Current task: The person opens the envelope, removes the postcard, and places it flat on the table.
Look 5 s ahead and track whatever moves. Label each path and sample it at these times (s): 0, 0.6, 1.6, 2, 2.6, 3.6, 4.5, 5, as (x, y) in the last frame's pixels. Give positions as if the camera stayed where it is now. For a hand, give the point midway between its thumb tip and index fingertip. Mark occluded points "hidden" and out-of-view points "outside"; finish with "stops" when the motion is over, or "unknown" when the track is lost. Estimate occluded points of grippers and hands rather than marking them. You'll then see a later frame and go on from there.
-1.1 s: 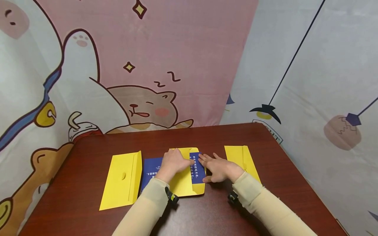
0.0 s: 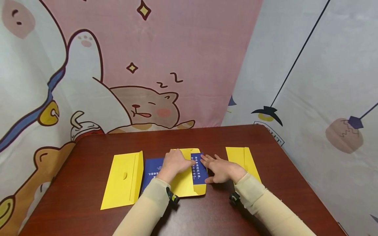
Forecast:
blue postcard with white text: (199, 169) (199, 169) (199, 165) (199, 165) (200, 167) (207, 165) (211, 165) (214, 164)

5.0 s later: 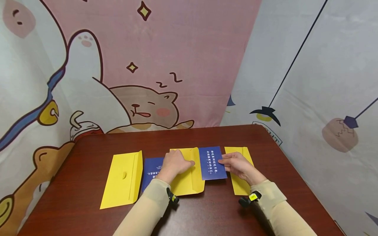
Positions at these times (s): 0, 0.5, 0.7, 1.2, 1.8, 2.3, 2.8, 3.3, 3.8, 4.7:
blue postcard with white text: (213, 163) (213, 163) (213, 163) (213, 162) (212, 167) (212, 167) (209, 169) (206, 170) (206, 171) (208, 163)
right hand: (221, 160) (224, 160) (225, 159) (226, 159) (224, 163) (226, 164) (225, 165) (224, 166) (224, 165) (229, 158)

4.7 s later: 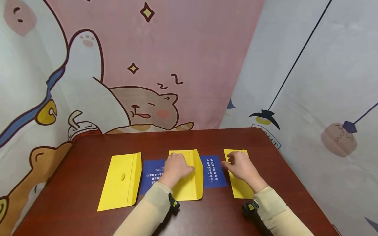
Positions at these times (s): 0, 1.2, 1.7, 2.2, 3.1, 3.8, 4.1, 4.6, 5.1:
left hand: (192, 167) (222, 159) (236, 170) (240, 172) (240, 175) unknown
right hand: (229, 160) (240, 164) (245, 169) (246, 172) (248, 174) (250, 175) (250, 174) (253, 173) (258, 172)

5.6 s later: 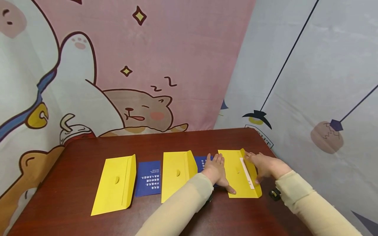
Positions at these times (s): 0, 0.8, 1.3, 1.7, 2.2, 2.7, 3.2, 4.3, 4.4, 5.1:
white postcard: (247, 173) (247, 173) (247, 173) (247, 173) (247, 173) (247, 173) (247, 173) (247, 173) (247, 173) (256, 183)

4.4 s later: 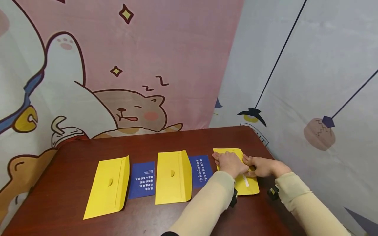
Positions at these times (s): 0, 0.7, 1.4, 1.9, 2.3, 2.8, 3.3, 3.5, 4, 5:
white postcard: (246, 180) (244, 184) (242, 182) (241, 173) (242, 173) (243, 172) (244, 170) (244, 170) (246, 169) (250, 168)

